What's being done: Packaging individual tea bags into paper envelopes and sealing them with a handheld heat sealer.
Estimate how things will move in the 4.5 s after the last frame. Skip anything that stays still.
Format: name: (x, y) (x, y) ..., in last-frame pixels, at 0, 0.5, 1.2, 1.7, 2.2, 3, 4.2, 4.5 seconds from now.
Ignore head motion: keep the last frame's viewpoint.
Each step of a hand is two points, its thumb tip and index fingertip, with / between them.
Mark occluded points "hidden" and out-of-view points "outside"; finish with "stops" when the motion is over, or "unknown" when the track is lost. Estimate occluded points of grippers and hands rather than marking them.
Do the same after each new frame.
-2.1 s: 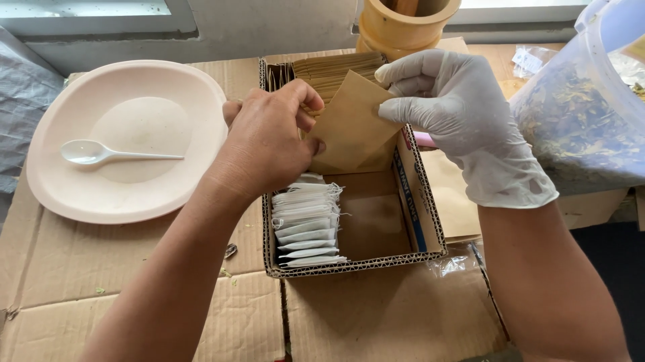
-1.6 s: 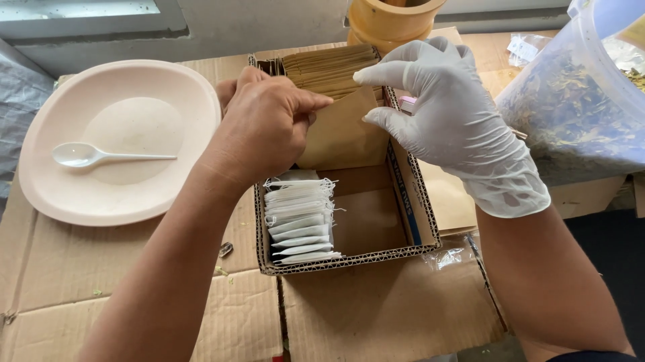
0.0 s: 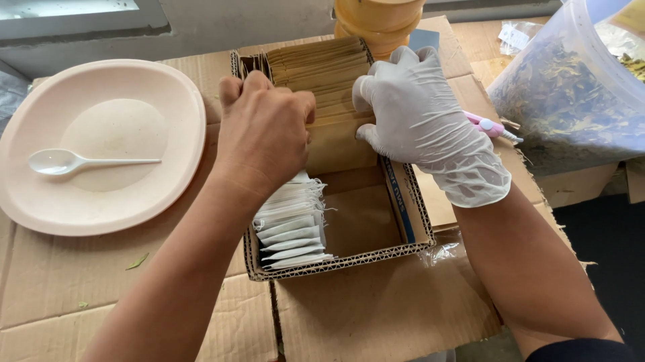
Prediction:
brown paper envelope: (339, 144) (329, 142) (321, 142) (310, 142) stops
white tea bag: hidden hidden hidden hidden (291, 173) (289, 174) (346, 154) (345, 154)
left hand: (284, 126)/(299, 137) (309, 156)/(302, 156) (281, 180)/(274, 201) (275, 177)/(284, 186) (267, 169)/(278, 182) (258, 173)/(275, 180) (246, 165)/(253, 165) (256, 174)/(270, 172)
right hand: (363, 136)/(369, 113) (351, 135)/(359, 111) (350, 129)/(348, 107) (331, 172)/(310, 154) (316, 179)/(291, 180) (322, 173)/(292, 179) (356, 139)/(336, 129) (355, 135)/(333, 129)

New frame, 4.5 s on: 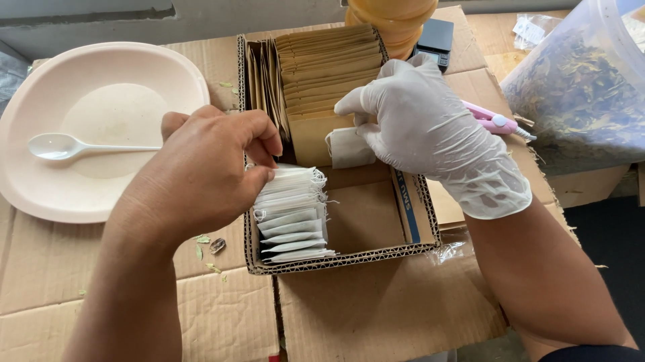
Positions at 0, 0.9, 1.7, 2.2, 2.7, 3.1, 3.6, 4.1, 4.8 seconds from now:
white tea bag: (353, 147) (349, 146) hidden hidden hidden (340, 136) stops
left hand: (261, 165)/(275, 163) (273, 168)/(278, 159) (251, 163)/(277, 163) (242, 171)/(264, 168) (252, 171)/(263, 170) (260, 184)/(268, 170) (264, 210)/(264, 168) (265, 206)/(265, 169) (267, 205)/(267, 169)
right hand: (364, 127)/(342, 121) (346, 137)/(332, 111) (309, 168)/(286, 161) (301, 170)/(276, 159) (333, 185)/(302, 189) (327, 183)/(292, 176) (332, 203)/(290, 187) (322, 196)/(297, 198) (315, 193)/(291, 192)

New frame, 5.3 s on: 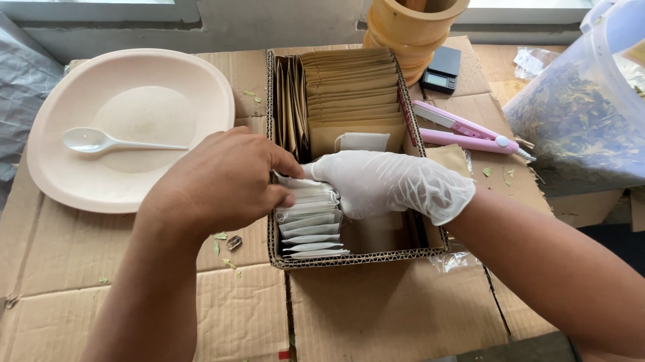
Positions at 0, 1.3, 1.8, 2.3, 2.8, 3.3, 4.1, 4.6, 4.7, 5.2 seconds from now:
white tea bag: (364, 143) (364, 143) (364, 143) (367, 152) (369, 159) (377, 151) stops
brown paper envelope: (450, 159) (450, 159) (450, 159) (450, 159) (450, 159) (450, 159) (450, 159) (478, 200) (481, 200) (502, 149)
left hand: (289, 196)/(303, 179) (285, 183)/(299, 184) (296, 181)/(306, 180) (300, 181)/(306, 177) (351, 172)/(359, 150) (378, 156)/(384, 140) (452, 180)/(438, 150) (444, 176)/(426, 161) (448, 163)/(432, 156) (433, 119)/(438, 119)
right hand: (339, 201)/(305, 200) (349, 185)/(302, 168) (351, 193)/(323, 186) (373, 173)/(316, 163) (382, 162)/(351, 149) (431, 147)/(414, 126) (466, 173)/(472, 158) (446, 182)/(457, 149) (445, 181)/(457, 149) (488, 147)/(480, 108)

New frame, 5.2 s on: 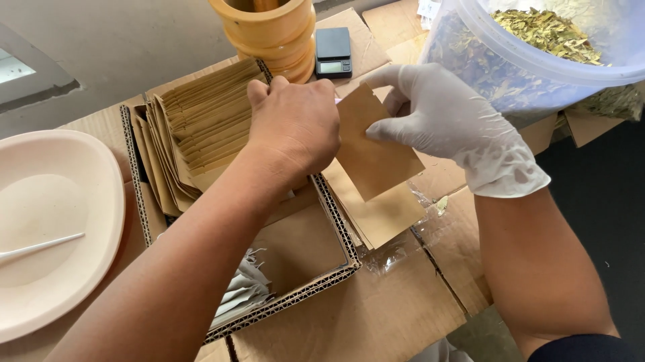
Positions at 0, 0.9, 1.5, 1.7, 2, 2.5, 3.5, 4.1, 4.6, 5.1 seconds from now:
brown paper envelope: (372, 143) (257, 137) (181, 144) (172, 133) (176, 135) (186, 145) (189, 160) (174, 151) (185, 147) (185, 144)
left hand: (313, 122)/(325, 116) (238, 195)/(154, 20) (225, 189)/(137, 80) (235, 181)/(109, 70) (242, 191)/(96, 76) (249, 187)/(161, 82) (235, 195)/(186, 111) (217, 194)/(150, 99) (213, 190)/(139, 87) (238, 191)/(150, 85)
right hand: (373, 136)/(355, 95) (306, 122)/(300, 71) (194, 123)/(170, 31) (208, 124)/(187, 38) (210, 125)/(183, 45) (210, 125)/(181, 58) (195, 116)/(189, 73) (225, 119)/(189, 62) (221, 136)/(195, 83) (223, 115)/(187, 54)

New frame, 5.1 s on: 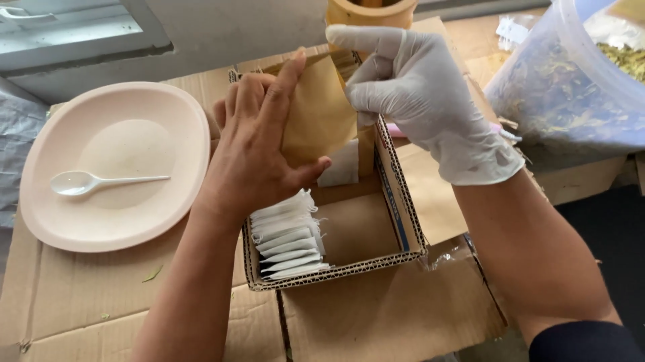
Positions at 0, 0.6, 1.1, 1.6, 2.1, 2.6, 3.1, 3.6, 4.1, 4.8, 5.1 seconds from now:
brown paper envelope: (315, 113) (326, 123) (328, 132) (332, 131) (332, 124) (334, 131) (325, 137) (330, 134) (334, 128) (316, 111) (315, 114)
left hand: (332, 165)/(297, 57) (336, 172)/(313, 61) (332, 176)/(339, 78) (338, 173)/(331, 74) (337, 176)/(319, 61) (334, 175)/(334, 75) (332, 172)/(329, 75) (336, 175)/(331, 77) (337, 166)/(322, 70) (328, 151)/(304, 53) (336, 153)/(301, 54)
right hand: (350, 94)/(331, 37) (363, 110)/(323, 73) (368, 132)/(316, 118) (365, 120)/(313, 106) (381, 121)/(321, 72) (350, 124)/(318, 107) (359, 138)/(312, 113) (345, 127)/(314, 100) (351, 121)/(317, 102) (359, 97)/(343, 8) (354, 103)/(325, 29)

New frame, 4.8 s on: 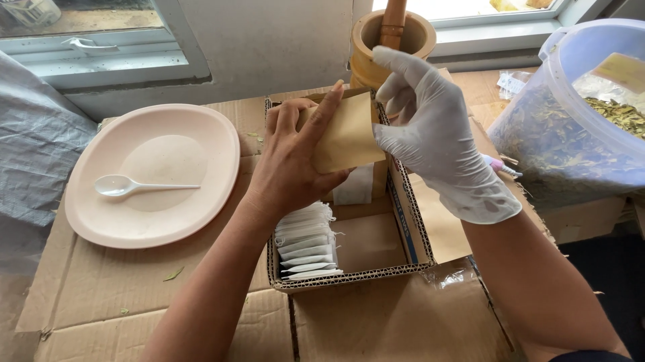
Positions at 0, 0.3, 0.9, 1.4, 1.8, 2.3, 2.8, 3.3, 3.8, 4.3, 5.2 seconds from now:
brown paper envelope: (343, 135) (342, 137) (345, 135) (346, 129) (341, 123) (344, 124) (346, 122) (347, 127) (345, 124) (340, 121) (348, 129)
left hand: (348, 171)/(336, 88) (355, 173)/(334, 89) (361, 174)/(327, 86) (365, 175)/(327, 87) (361, 161)/(310, 82) (366, 169)/(315, 87) (356, 166)/(316, 87) (357, 167)/(319, 90) (354, 163)/(314, 86) (352, 156)/(312, 91) (362, 171)/(327, 94)
right hand: (380, 125)/(372, 56) (376, 129)/(357, 70) (350, 130)/(345, 70) (343, 123)/(358, 52) (351, 133)/(366, 50) (352, 125)/(366, 52) (359, 122)/(364, 40) (359, 144)/(356, 52) (358, 131)/(356, 50) (363, 136)/(365, 47) (395, 84)/(392, 34)

